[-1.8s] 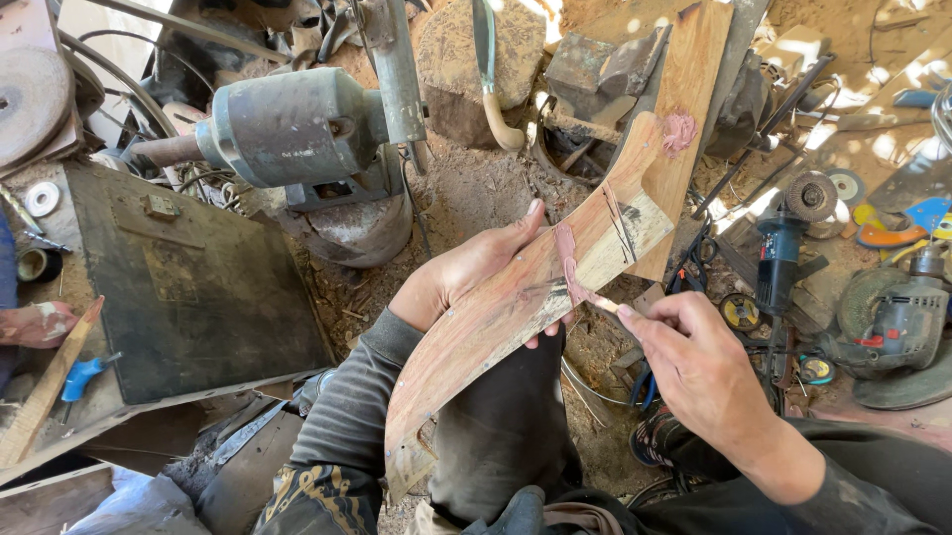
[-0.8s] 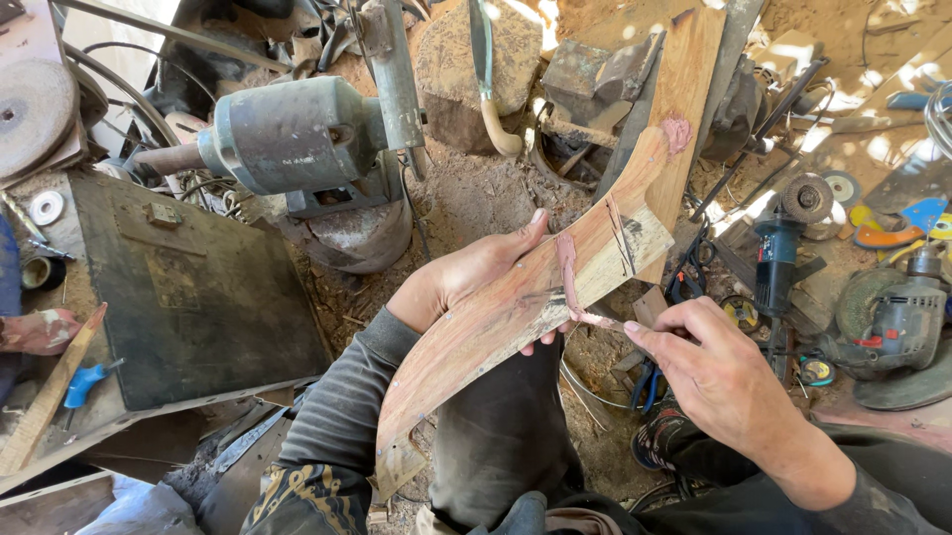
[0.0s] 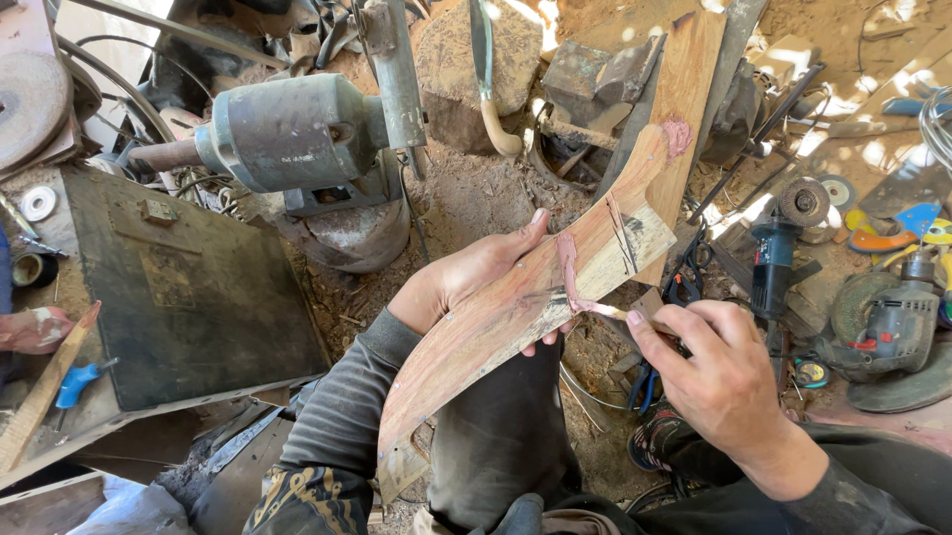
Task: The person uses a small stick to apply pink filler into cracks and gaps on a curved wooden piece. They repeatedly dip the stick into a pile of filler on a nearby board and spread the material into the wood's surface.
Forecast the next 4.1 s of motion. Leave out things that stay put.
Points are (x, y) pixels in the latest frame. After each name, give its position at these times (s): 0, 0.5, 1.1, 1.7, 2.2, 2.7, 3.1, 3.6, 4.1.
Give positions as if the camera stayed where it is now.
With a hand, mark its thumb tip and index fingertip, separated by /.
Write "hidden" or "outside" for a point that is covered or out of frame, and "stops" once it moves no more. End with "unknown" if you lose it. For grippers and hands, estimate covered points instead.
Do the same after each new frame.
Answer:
curved wooden sheath: (510, 312) (509, 311) (535, 311) (567, 184) (673, 236) (602, 270) (588, 281) (576, 274) (582, 259)
small applicator stick: (617, 314) (614, 325) (641, 245) (692, 218) (761, 163) (713, 175) (696, 162) (691, 165) (688, 156)
left hand: (539, 213)/(583, 283) (537, 210)/(582, 276) (541, 220)/(599, 267) (499, 173)/(578, 147) (443, 223)/(488, 180) (513, 257)/(534, 252) (506, 276)/(530, 272) (498, 271)/(525, 270) (492, 268)/(513, 252)
right hand: (658, 343)/(630, 315) (643, 349)/(630, 326) (658, 282)/(654, 254) (703, 241)/(703, 245) (773, 187)/(780, 184) (720, 171)/(715, 161) (696, 161)/(690, 152) (689, 165)/(686, 158) (673, 156)/(670, 153)

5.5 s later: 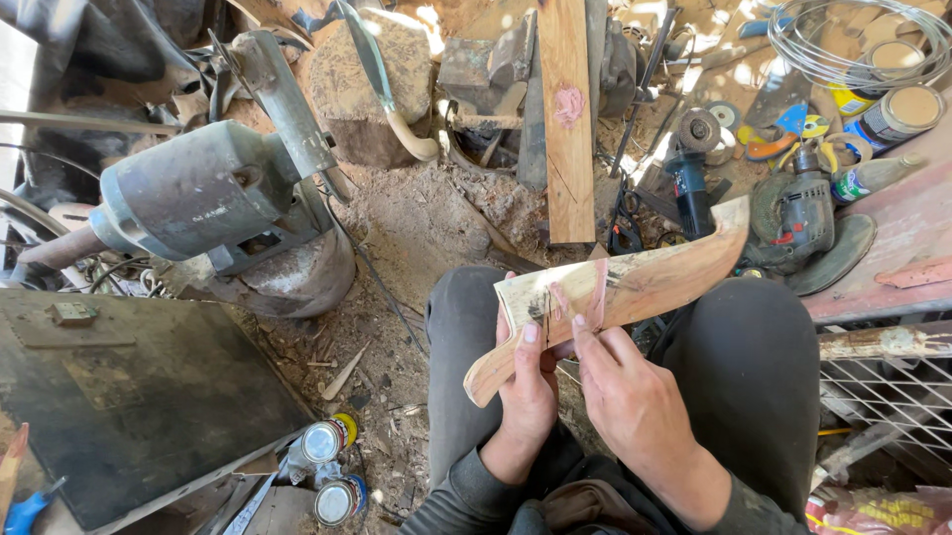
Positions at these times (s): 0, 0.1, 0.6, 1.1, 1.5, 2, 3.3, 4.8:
curved wooden sheath: (620, 290) (627, 283) (626, 276) (618, 270) (603, 262) (608, 260) (618, 273) (561, 283)
small applicator stick: (573, 315) (571, 321) (571, 312) (572, 313) (561, 351) (560, 348) (570, 364) (591, 115)
left hand: (527, 329)/(510, 280) (523, 322)/(510, 274) (527, 321)/(513, 271) (523, 322)/(507, 271) (506, 329)/(491, 273) (499, 332)/(492, 273) (498, 332)/(501, 271) (460, 312)/(467, 279)
right hand: (580, 365)/(573, 320) (588, 377)/(580, 330) (585, 344)/(578, 310) (579, 348)/(579, 312) (563, 382)/(565, 350) (567, 368)/(565, 351) (574, 383)/(577, 358) (590, 118)/(592, 109)

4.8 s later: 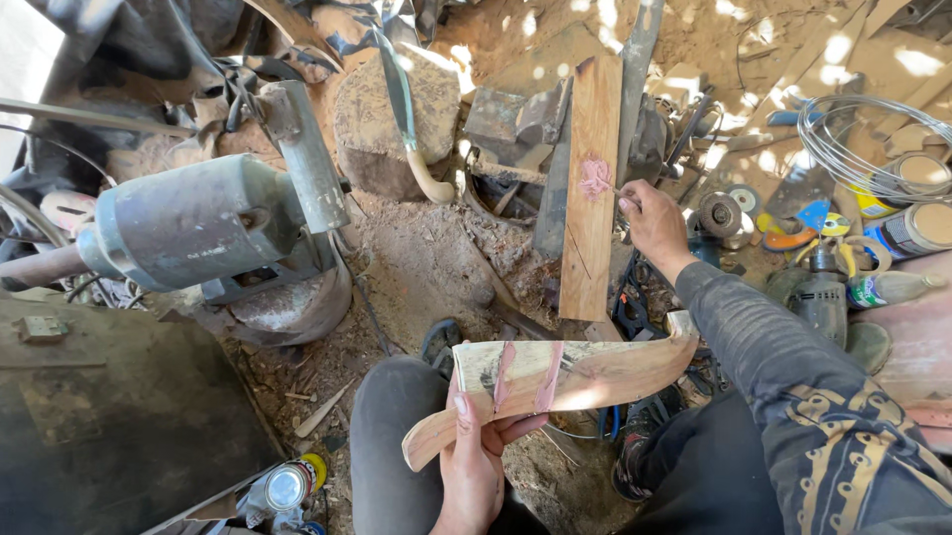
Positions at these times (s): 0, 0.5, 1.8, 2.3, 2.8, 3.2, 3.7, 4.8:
curved wooden sheath: (568, 376) (561, 367) (575, 344) (592, 353) (592, 360) (596, 364) (585, 360) (565, 354)
small applicator stick: (617, 192) (610, 199) (569, 351) (544, 378) (551, 398) (542, 397) (532, 459) (522, 476)
left hand: (458, 395)/(470, 352) (458, 394)/(466, 353) (456, 400)/(500, 347) (472, 412)/(489, 351) (467, 422)/(479, 349) (462, 421)/(476, 349) (450, 424)/(467, 348) (443, 430)/(461, 352)
right hand: (616, 195)/(619, 186) (609, 205)/(616, 206) (582, 381)/(577, 358) (545, 412)/(550, 382) (560, 441)/(560, 408) (552, 435)/(548, 402) (535, 494)/(531, 461) (534, 509)/(529, 482)

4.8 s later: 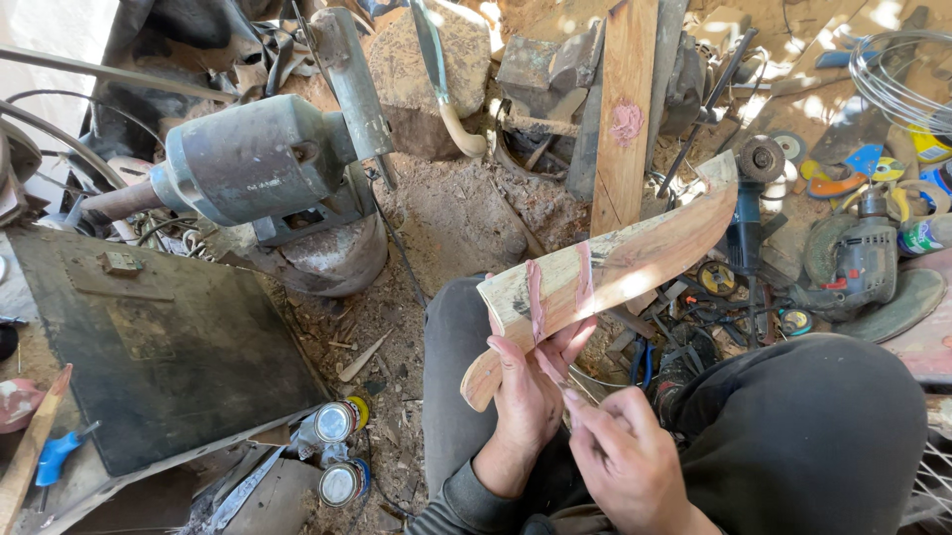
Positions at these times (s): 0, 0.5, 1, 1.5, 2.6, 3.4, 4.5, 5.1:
curved wooden sheath: (604, 273) (608, 275) (617, 276) (620, 282) (622, 294) (625, 294) (606, 283) (612, 287)
small applicator stick: (562, 386) (577, 375) (580, 367) (609, 360) (570, 357) (596, 316) (625, 355) (629, 296)
left hand: (487, 340)/(501, 279) (492, 340)/(493, 279) (490, 337)/(499, 272) (486, 334)/(506, 271) (480, 339)/(503, 277) (485, 342)/(511, 276) (488, 349)/(494, 279) (497, 362)/(496, 283)
right hand: (573, 418)/(569, 389) (573, 407)/(570, 375) (579, 389)/(577, 358) (610, 380)/(614, 350) (577, 388)/(574, 355) (607, 343)/(604, 305) (648, 391)/(644, 359) (641, 326)/(636, 290)

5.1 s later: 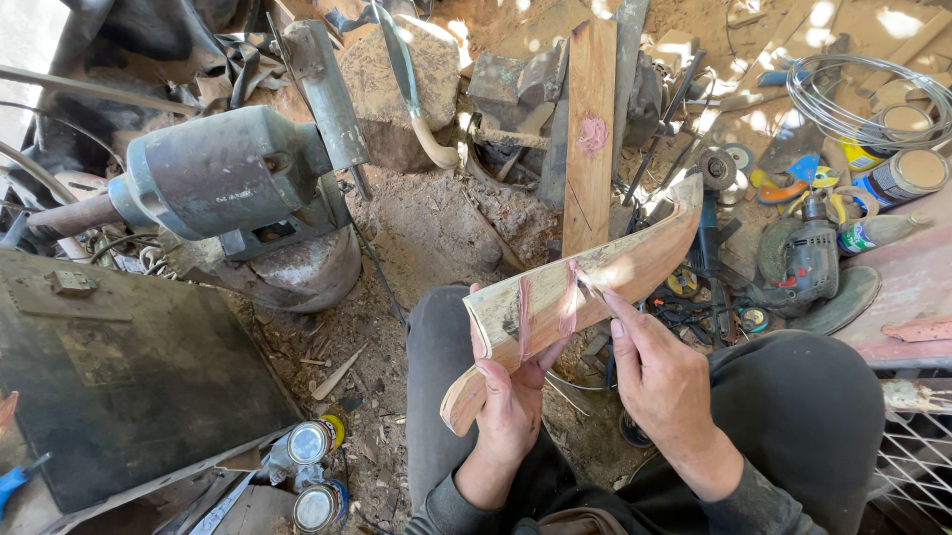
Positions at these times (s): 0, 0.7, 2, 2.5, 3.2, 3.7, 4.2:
curved wooden sheath: (586, 288) (590, 284) (598, 295) (608, 302) (607, 303) (605, 294) (592, 286)
small applicator stick: (602, 297) (613, 289) (614, 326) (623, 362) (640, 352) (619, 328) (582, 378)
left hand: (480, 365)/(475, 289) (482, 355)/(479, 284) (485, 352)/(485, 285) (488, 353)/(494, 285) (492, 353)/(496, 284) (490, 356)/(488, 284) (478, 357)/(475, 288)
right hand: (615, 325)/(608, 291) (628, 320)/(618, 287) (632, 363)/(623, 335) (639, 406)/(633, 374) (654, 386)/(642, 355) (623, 361)/(619, 334) (591, 408)/(590, 385)

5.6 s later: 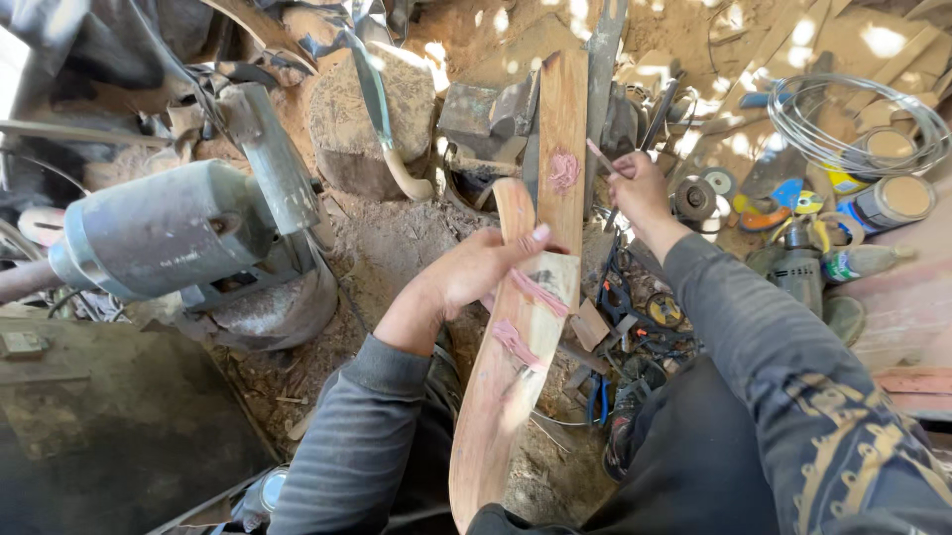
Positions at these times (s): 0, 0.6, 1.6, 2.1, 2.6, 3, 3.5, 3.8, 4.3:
curved wooden sheath: (513, 357) (505, 355) (485, 359) (481, 363) (503, 368) (550, 423) (549, 418) stops
small applicator stick: (608, 163) (578, 146) stops
small wooden block with dark striped edges: (589, 324) (589, 324) (589, 324) (573, 325) (644, 310) (778, 442) (740, 459) (726, 433) (725, 425)
left hand: (545, 231)/(563, 253) (523, 211)/(551, 247) (475, 205)/(525, 248) (471, 224)/(518, 265) (493, 203)/(538, 243) (594, 272)/(614, 303) (577, 265)/(599, 286) (581, 265)/(604, 289) (575, 266)/(596, 287)
right hand: (600, 165)/(600, 153) (575, 138)/(581, 128) (599, 136)/(603, 123) (569, 316)/(570, 283) (642, 277)/(637, 273) (851, 345)/(734, 328) (832, 405)/(705, 341) (799, 387)/(676, 345) (755, 382)/(679, 334)

